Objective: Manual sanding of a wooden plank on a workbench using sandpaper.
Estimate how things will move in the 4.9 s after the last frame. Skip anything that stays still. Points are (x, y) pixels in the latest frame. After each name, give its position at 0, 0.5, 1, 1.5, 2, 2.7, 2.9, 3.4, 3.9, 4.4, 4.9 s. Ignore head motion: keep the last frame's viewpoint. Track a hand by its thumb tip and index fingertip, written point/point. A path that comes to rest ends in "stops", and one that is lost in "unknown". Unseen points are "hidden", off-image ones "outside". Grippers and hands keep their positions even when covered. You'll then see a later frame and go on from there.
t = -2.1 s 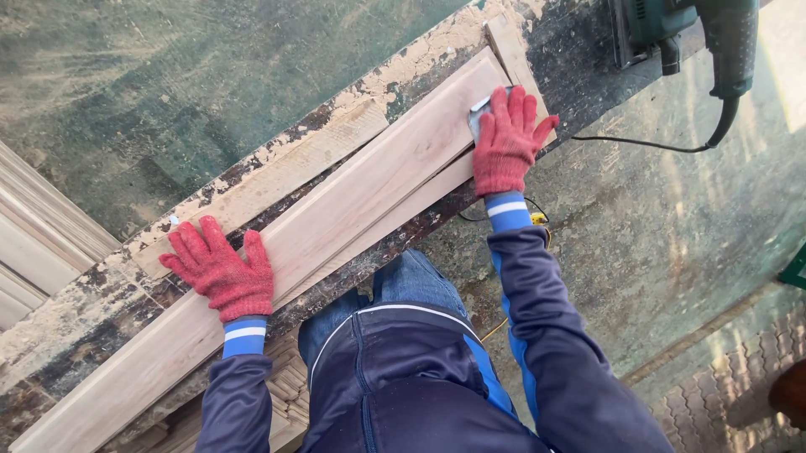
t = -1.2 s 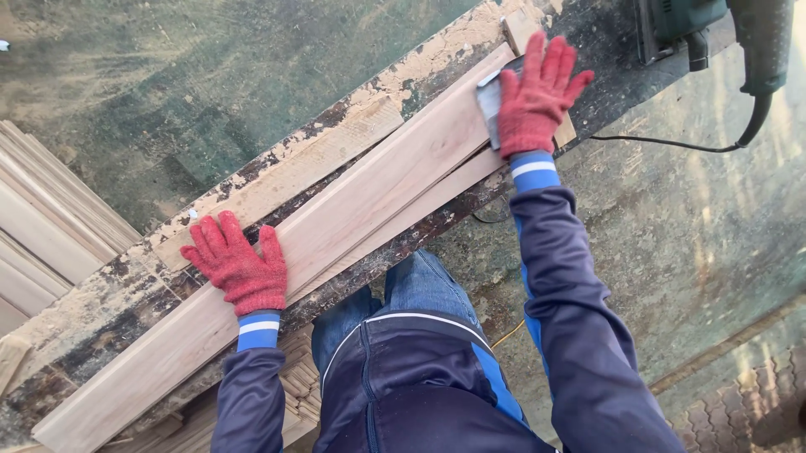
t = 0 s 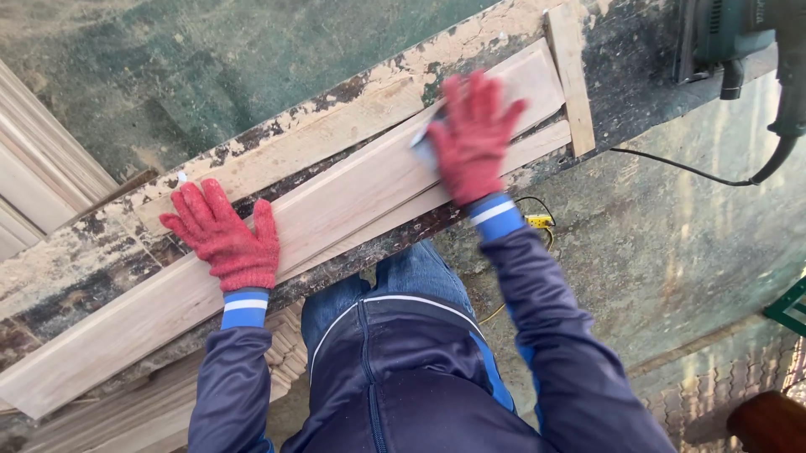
long pale wooden plank: (292, 229) (285, 234) (289, 233) (287, 232) (284, 232) (273, 237) (268, 236) (230, 258) (215, 267) (228, 252) (213, 261)
folded blue-grey sandpaper: (438, 138) (491, 134) (402, 192) (363, 215) (419, 139) (493, 115) (350, 198) (309, 240) (204, 288) (195, 277) (186, 288)
left hand: (268, 200)/(209, 178) (269, 203)/(215, 182) (271, 203)/(216, 180) (270, 204)/(217, 181) (269, 205)/(215, 182) (195, 270)/(170, 257) (174, 307)/(148, 292) (164, 323)/(102, 295) (161, 323)/(105, 292) (159, 320)/(100, 293) (157, 322)/(95, 296)
right hand: (425, 121)/(446, 75) (480, 116)/(507, 73) (384, 197)/(395, 193) (332, 217)/(339, 217) (410, 129)/(409, 137) (481, 102)/(487, 106) (333, 196)/(338, 196) (292, 258)/(295, 247) (214, 306)/(196, 287) (209, 318)/(187, 271) (190, 333)/(175, 282)

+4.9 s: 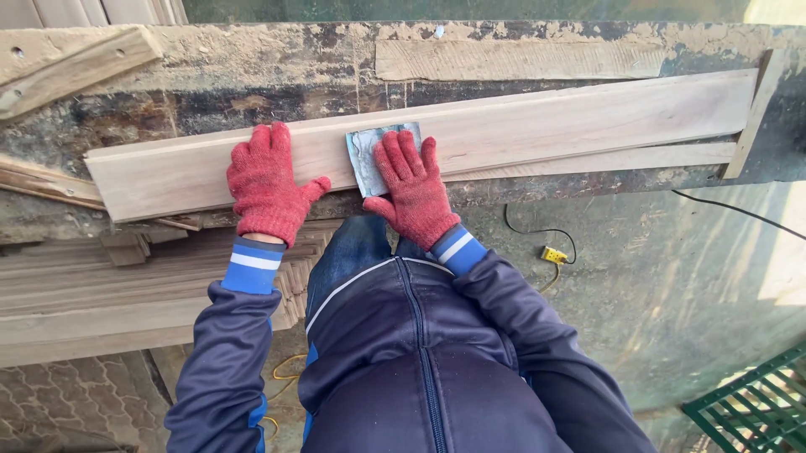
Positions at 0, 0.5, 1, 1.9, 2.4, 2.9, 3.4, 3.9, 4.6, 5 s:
folded blue-grey sandpaper: (383, 157) (405, 142) (458, 123) (381, 149) (337, 157) (413, 160) (476, 155) (448, 178) (464, 160) (417, 166)
left hand: (327, 183)/(279, 127) (321, 184)/(272, 130) (311, 192)/(279, 136) (316, 191)/(279, 134) (315, 188)/(279, 133) (319, 188)/(280, 132) (320, 187)/(281, 129) (323, 186)/(283, 129) (325, 174)/(282, 116) (322, 176)/(280, 119)
right hand: (360, 207)/(376, 146) (383, 175)/(398, 125) (431, 151)/(460, 109) (372, 181)/(372, 136) (327, 192)/(326, 147) (393, 190)/(405, 148) (460, 176)/(468, 142) (440, 206)/(441, 175) (450, 183)/(453, 151) (409, 198)/(409, 162)

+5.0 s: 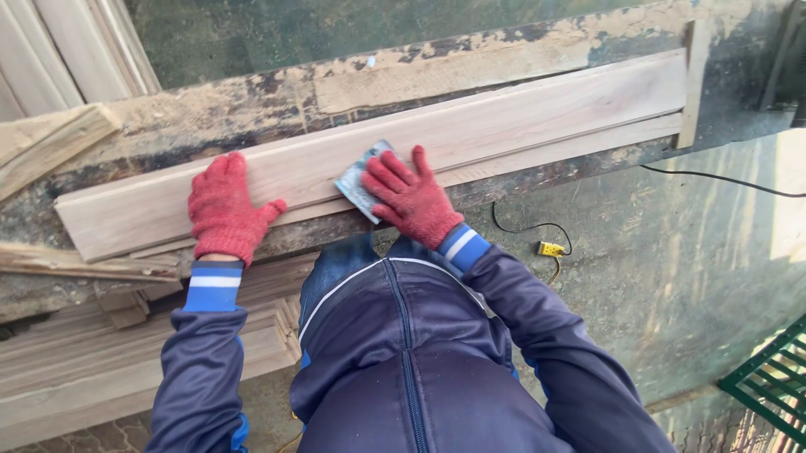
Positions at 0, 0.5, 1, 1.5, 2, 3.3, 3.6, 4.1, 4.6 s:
long pale wooden plank: (371, 154) (406, 155) (440, 146) (442, 145) (444, 144) (436, 141) (428, 142) (357, 160) (302, 168)
folded blue-grey sandpaper: (370, 180) (562, 128) (669, 85) (653, 112) (607, 107) (610, 110) (606, 109) (441, 162) (162, 192)
left hand: (284, 204)/(236, 157) (375, 142)/(330, 104) (435, 133)/(404, 99) (433, 134)/(406, 96) (438, 133)/(405, 96) (448, 122)/(414, 88) (444, 120)/(408, 82) (91, 214)/(22, 208) (109, 218)/(65, 215)
right hand: (369, 211)/(362, 177) (545, 143)/(553, 113) (649, 98)/(664, 73) (636, 125)/(641, 97) (596, 120)/(608, 87) (604, 125)/(602, 97) (596, 123)/(594, 94) (440, 183)/(425, 161) (170, 215)/(146, 191)

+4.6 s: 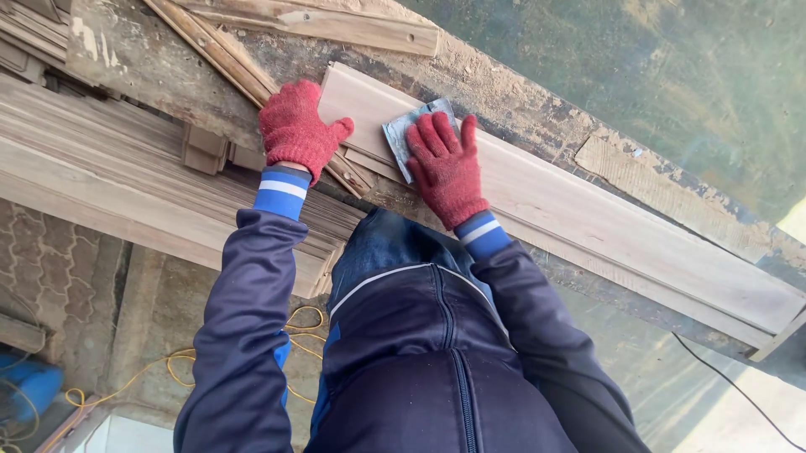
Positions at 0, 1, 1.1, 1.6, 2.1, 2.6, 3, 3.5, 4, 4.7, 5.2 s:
long pale wooden plank: (557, 201) (596, 255) (603, 250) (636, 300) (611, 267) (623, 275) (625, 269) (661, 301) (639, 280) (644, 294) (632, 277)
folded blue-grey sandpaper: (421, 138) (649, 267) (643, 265) (428, 185) (342, 173) (371, 205) (462, 198) (617, 272) (586, 281) (449, 241) (453, 244)
left hand: (348, 124)/(314, 97) (332, 153)/(362, 126) (342, 174)/(360, 122) (323, 101)/(385, 119) (310, 79)/(392, 103) (324, 88)/(397, 96) (305, 106)/(375, 102) (394, 147)/(448, 144) (369, 137)/(426, 129) (354, 134)/(418, 128) (320, 129)/(386, 126)
right hand: (410, 161)/(409, 129) (632, 267)/(654, 256) (635, 263)/(650, 254) (412, 194)/(427, 168) (314, 193)/(323, 158) (343, 223)/(354, 193) (445, 207)/(459, 185) (614, 270)/(639, 254) (566, 279)/(593, 259) (408, 255)/(427, 227) (415, 259)/(428, 231)

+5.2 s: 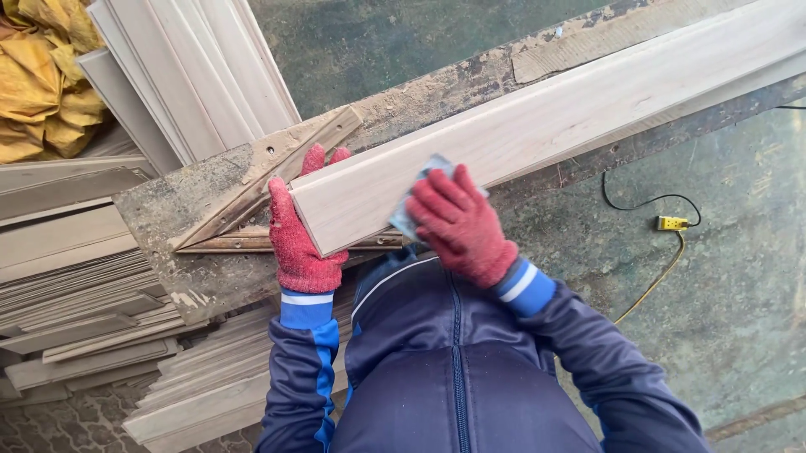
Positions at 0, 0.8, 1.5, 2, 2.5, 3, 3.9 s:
long pale wooden plank: (573, 106) (577, 114) (630, 126) (585, 136) (600, 130) (616, 120) (597, 121)
folded blue-grey sandpaper: (431, 198) (468, 138) (570, 141) (612, 150) (745, 71) (763, 102) (668, 89)
left hand: (268, 183)/(314, 152) (275, 187)/(319, 157) (349, 146)/(392, 115) (485, 204)/(463, 168) (500, 187)/(465, 181) (519, 172)/(484, 165) (484, 174)/(455, 159)
right hand: (412, 230)/(405, 203) (448, 169)/(455, 123) (552, 160)/(568, 123) (567, 220)/(604, 139) (715, 92)/(738, 51) (739, 120)/(754, 84) (637, 115)/(651, 74)

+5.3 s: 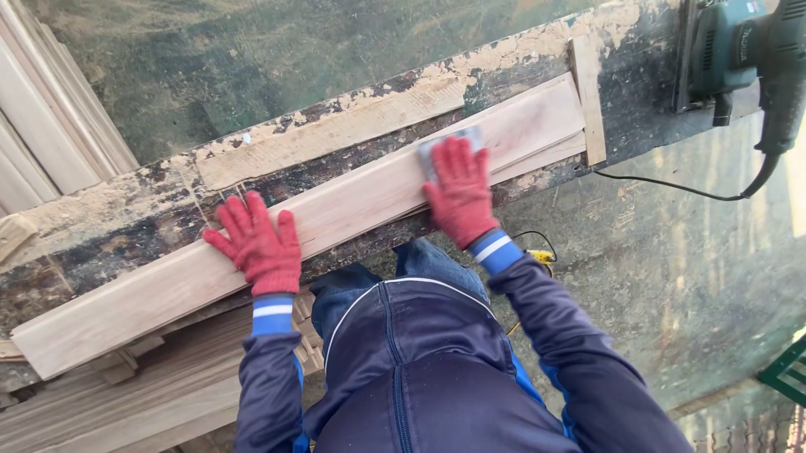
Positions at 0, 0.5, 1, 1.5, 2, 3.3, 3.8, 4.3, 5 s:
long pale wooden plank: (321, 216) (314, 214) (322, 212) (323, 208) (332, 199) hidden hidden (286, 224) (158, 288)
folded blue-grey sandpaper: (450, 154) (544, 112) (574, 95) (491, 145) (374, 197) (78, 321) (284, 238) (298, 238) (57, 311)
left hand: (283, 214)/(244, 194) (298, 203)/(257, 184) (302, 206)/(262, 184) (303, 201)/(263, 181) (311, 191)/(271, 170) unknown
right hand: (424, 185)/(432, 147) (510, 129)/(524, 98) (538, 114)/(550, 85) (476, 179)/(478, 142) (383, 225)/(365, 204) (102, 337)/(71, 337) (290, 263)/(281, 248) (304, 263)/(295, 250) (64, 327)/(42, 318)

